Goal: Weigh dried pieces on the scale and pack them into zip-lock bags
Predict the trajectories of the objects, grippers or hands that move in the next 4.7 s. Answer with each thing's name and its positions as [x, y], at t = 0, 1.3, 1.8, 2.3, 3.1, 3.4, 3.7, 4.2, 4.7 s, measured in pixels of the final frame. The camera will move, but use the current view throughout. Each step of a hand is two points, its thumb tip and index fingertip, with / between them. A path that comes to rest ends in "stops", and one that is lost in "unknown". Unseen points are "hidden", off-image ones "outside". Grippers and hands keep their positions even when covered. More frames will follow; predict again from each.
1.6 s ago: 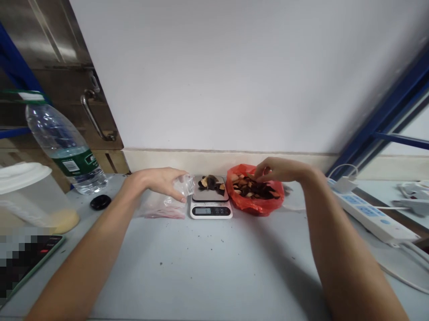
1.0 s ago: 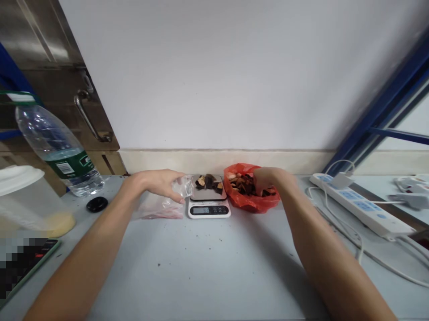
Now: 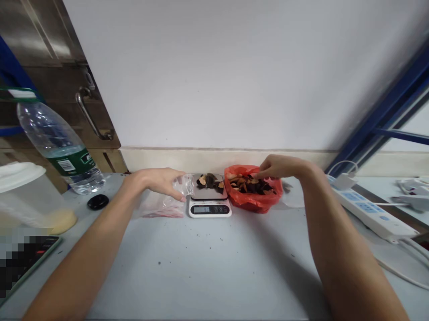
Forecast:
clear zip-lock bag: [184, 186] [182, 186] [182, 186] [180, 186] [185, 186] [186, 187] [192, 183] [186, 175] [182, 184]
left hand: [186, 201]/[191, 181] [185, 201]/[187, 180] [183, 199]/[184, 181] [183, 199]/[184, 181] [186, 201]/[192, 181] [189, 202]/[195, 183] [200, 199]/[202, 176] [198, 186]/[195, 167] [190, 197]/[192, 181]
right hand: [256, 181]/[271, 180] [214, 175]/[218, 177] [240, 170]/[247, 171] [238, 170]/[238, 172] [212, 186]/[214, 180] [218, 188]/[214, 185] [200, 173]/[202, 170] [206, 163]/[204, 161] [212, 188]/[203, 190]

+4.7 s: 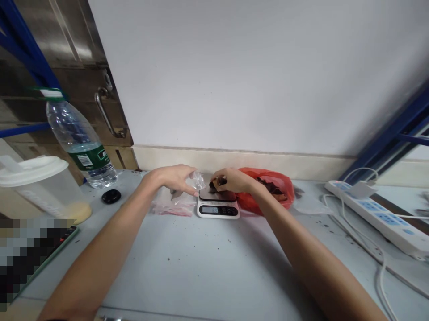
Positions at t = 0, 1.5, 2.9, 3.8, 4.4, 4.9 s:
clear zip-lock bag: [192, 184] [203, 174] [230, 187] [297, 168] [315, 196] [315, 196]
bunch of dried brown pieces: [218, 183] [191, 185] [228, 197] [285, 177] [308, 185] [308, 185]
left hand: [199, 197]/[201, 180] [210, 186]/[212, 161] [218, 163]/[214, 171] [258, 161]/[260, 146] [255, 195]/[256, 192] [260, 217]/[263, 218]
right hand: [221, 189]/[211, 190] [225, 170]/[211, 165] [226, 165]/[227, 168] [315, 144]/[301, 149] [298, 204]/[296, 200] [288, 179]/[283, 177]

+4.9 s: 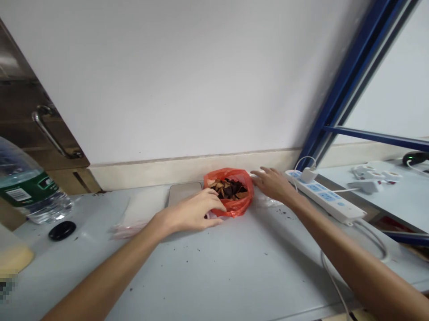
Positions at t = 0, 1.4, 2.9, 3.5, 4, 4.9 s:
bunch of dried brown pieces: hidden [217, 188] [183, 193] stops
left hand: [222, 222]/[227, 221] [199, 209]/[206, 206] [170, 211]/[178, 197] [165, 214]/[171, 206] [165, 212]/[172, 201] [155, 184]/[155, 188]
right hand: [250, 178]/[247, 176] [222, 200]/[216, 189] [189, 196]/[181, 187] [223, 194]/[222, 198] [227, 192]/[220, 189] [167, 186]/[167, 194]

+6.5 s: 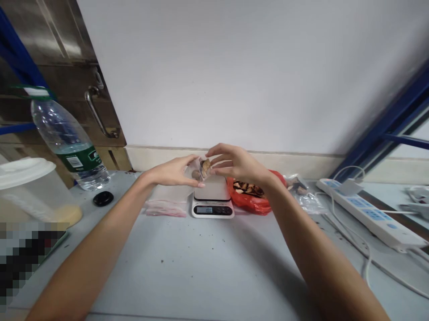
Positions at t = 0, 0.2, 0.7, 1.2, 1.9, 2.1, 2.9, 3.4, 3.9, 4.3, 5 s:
clear zip-lock bag: [197, 171] [195, 169] [201, 172] [219, 175] [220, 182] [215, 178] [265, 163] [283, 176] [304, 192] stops
bunch of dried brown pieces: [203, 169] [200, 167] [193, 181] [220, 185] [219, 191] [212, 188] [265, 165] [276, 174] [289, 185] [301, 195] [301, 195]
bunch of dried brown pieces: hidden hidden hidden hidden hidden hidden hidden hidden [254, 185] [245, 172] [210, 187]
left hand: [207, 186]/[207, 164] [207, 183]/[208, 164] [206, 161]/[210, 161] [209, 154]/[204, 156] [215, 158]/[213, 163] [205, 153]/[205, 157] [246, 161]/[248, 158] [240, 182]/[240, 187] [224, 184]/[224, 190] [210, 182]/[209, 187] [193, 197]/[196, 194]
right hand: [210, 172]/[205, 160] [212, 166]/[210, 162] [213, 160]/[218, 164] [215, 153]/[224, 157] [218, 160]/[215, 164] [228, 159]/[225, 164] [277, 149]/[262, 152] [286, 186]/[277, 180] [257, 193]/[254, 196] [249, 171]/[244, 174] [210, 184]/[206, 185]

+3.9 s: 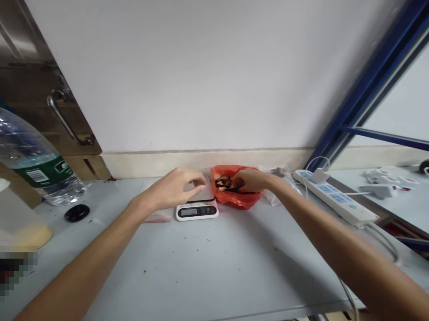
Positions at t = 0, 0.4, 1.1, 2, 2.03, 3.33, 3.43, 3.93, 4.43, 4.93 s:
bunch of dried brown pieces: [258, 183] [268, 191] stops
bunch of dried brown pieces: [235, 183] [222, 172] [190, 190] stops
left hand: [203, 186]/[205, 191] [190, 185]/[190, 190] [176, 201]/[180, 197] [188, 192]/[192, 189] [187, 191]/[191, 188] [184, 192]/[187, 189] [183, 190]/[187, 187] [181, 192]/[186, 188] [181, 194]/[186, 190] [160, 207]/[163, 199]
right hand: [239, 190]/[236, 193] [228, 170]/[225, 174] [193, 186]/[189, 188] [243, 177]/[234, 166] [244, 176]/[234, 162] [225, 187]/[224, 190] [229, 184]/[226, 185] [228, 173]/[233, 176] [228, 181]/[230, 184] [209, 181]/[199, 182]

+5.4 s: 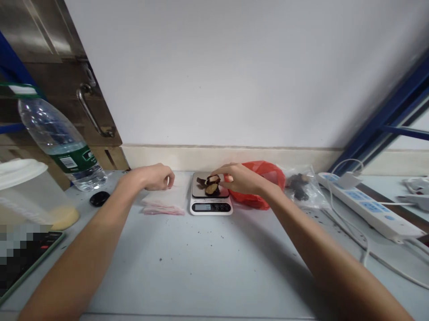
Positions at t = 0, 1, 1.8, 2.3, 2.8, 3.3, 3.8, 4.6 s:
clear zip-lock bag: [164, 194] [202, 168] [179, 172] [180, 173] [178, 174] stops
tan dried piece: hidden hidden hidden [223, 174] [221, 170] [219, 165] [219, 165] [217, 177]
left hand: [161, 189]/[166, 191] [215, 190]/[213, 147] [188, 185]/[184, 159] [189, 186]/[185, 161] [189, 187]/[184, 162] stops
right hand: [226, 181]/[209, 182] [203, 169]/[206, 160] [219, 164]/[221, 167] [217, 174]/[216, 179] [228, 176]/[216, 177] [225, 165]/[223, 169] [227, 166]/[224, 169] [227, 180]/[218, 181]

